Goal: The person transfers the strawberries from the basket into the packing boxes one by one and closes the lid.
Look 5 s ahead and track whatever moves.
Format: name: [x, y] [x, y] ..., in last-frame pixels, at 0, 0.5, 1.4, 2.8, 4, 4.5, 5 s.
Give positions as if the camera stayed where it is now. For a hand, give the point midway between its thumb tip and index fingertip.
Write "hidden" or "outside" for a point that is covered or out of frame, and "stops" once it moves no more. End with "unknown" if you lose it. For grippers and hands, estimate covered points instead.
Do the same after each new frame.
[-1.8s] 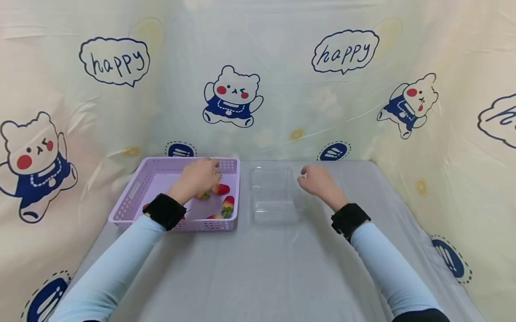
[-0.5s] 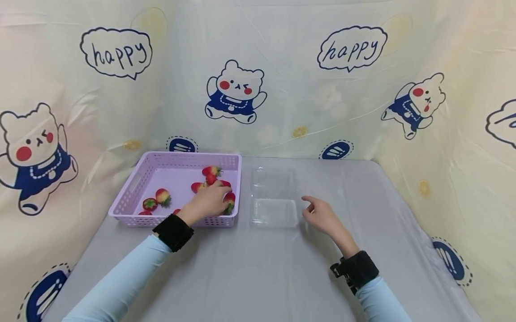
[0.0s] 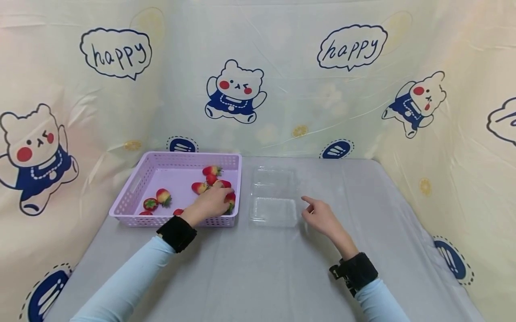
red and yellow strawberry: [231, 201] [229, 203] [226, 204] [226, 202] [219, 188] [222, 183] [229, 180]
left hand: [224, 199] [224, 199] [219, 202] [218, 202] [211, 192] [212, 181] [222, 180]

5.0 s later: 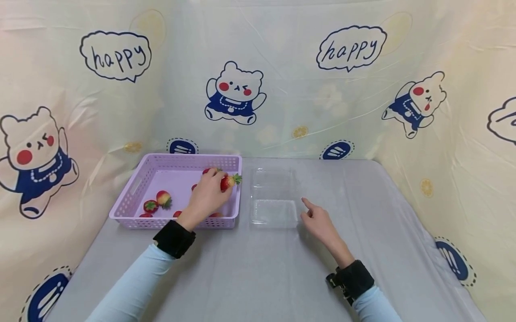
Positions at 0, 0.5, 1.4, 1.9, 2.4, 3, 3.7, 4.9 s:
red and yellow strawberry: [229, 182] [238, 186] [255, 192] [261, 195] [266, 200] [269, 201] [271, 204] [271, 205]
left hand: [222, 182] [231, 186] [249, 194] [255, 198] [260, 203] [261, 202] [262, 204] [259, 206]

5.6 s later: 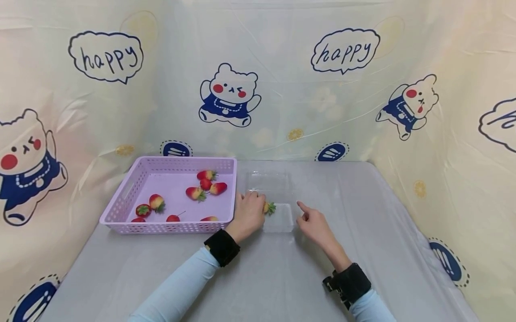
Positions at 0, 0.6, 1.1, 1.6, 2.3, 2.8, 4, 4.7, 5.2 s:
left hand: [255, 208] [260, 204] [260, 207] [250, 205] [231, 196] [223, 197] [207, 207] [209, 217] [210, 220]

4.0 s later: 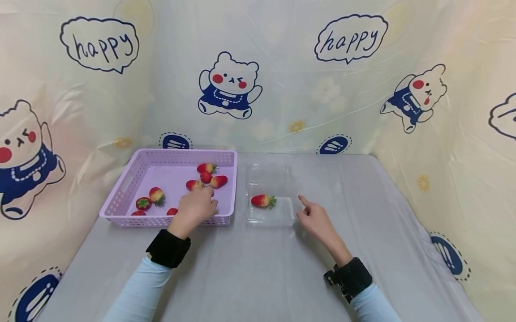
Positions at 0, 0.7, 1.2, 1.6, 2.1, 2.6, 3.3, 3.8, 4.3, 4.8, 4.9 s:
red and yellow strawberry: hidden hidden [213, 213] [216, 212] [217, 209] [217, 207] [217, 207] [215, 201] [217, 190] [221, 179] [222, 179]
left hand: [207, 201] [209, 211] [210, 214] [209, 213] [212, 209] [211, 207] [211, 208] [211, 201] [211, 188] [215, 180] [217, 180]

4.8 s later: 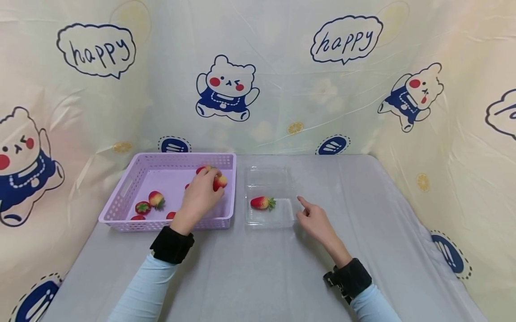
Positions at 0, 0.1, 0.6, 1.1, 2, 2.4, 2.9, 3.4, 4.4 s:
red and yellow strawberry: [219, 182] [220, 181] [226, 183] [236, 184] [253, 194] [260, 201] [262, 208] stops
left hand: [214, 182] [215, 182] [221, 183] [231, 185] [248, 196] [254, 203] [257, 211] stops

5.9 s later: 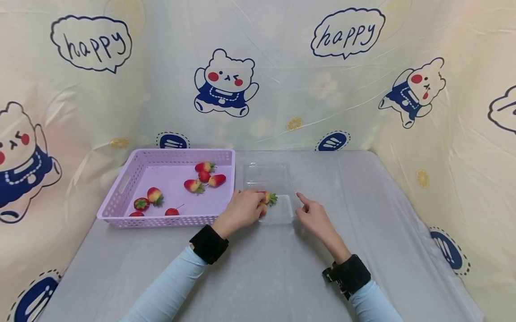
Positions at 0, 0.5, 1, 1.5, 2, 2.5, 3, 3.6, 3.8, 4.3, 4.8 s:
left hand: [257, 208] [260, 205] [260, 200] [258, 195] [254, 190] [245, 180] [236, 175] [230, 169] [227, 167] [221, 164] [218, 163]

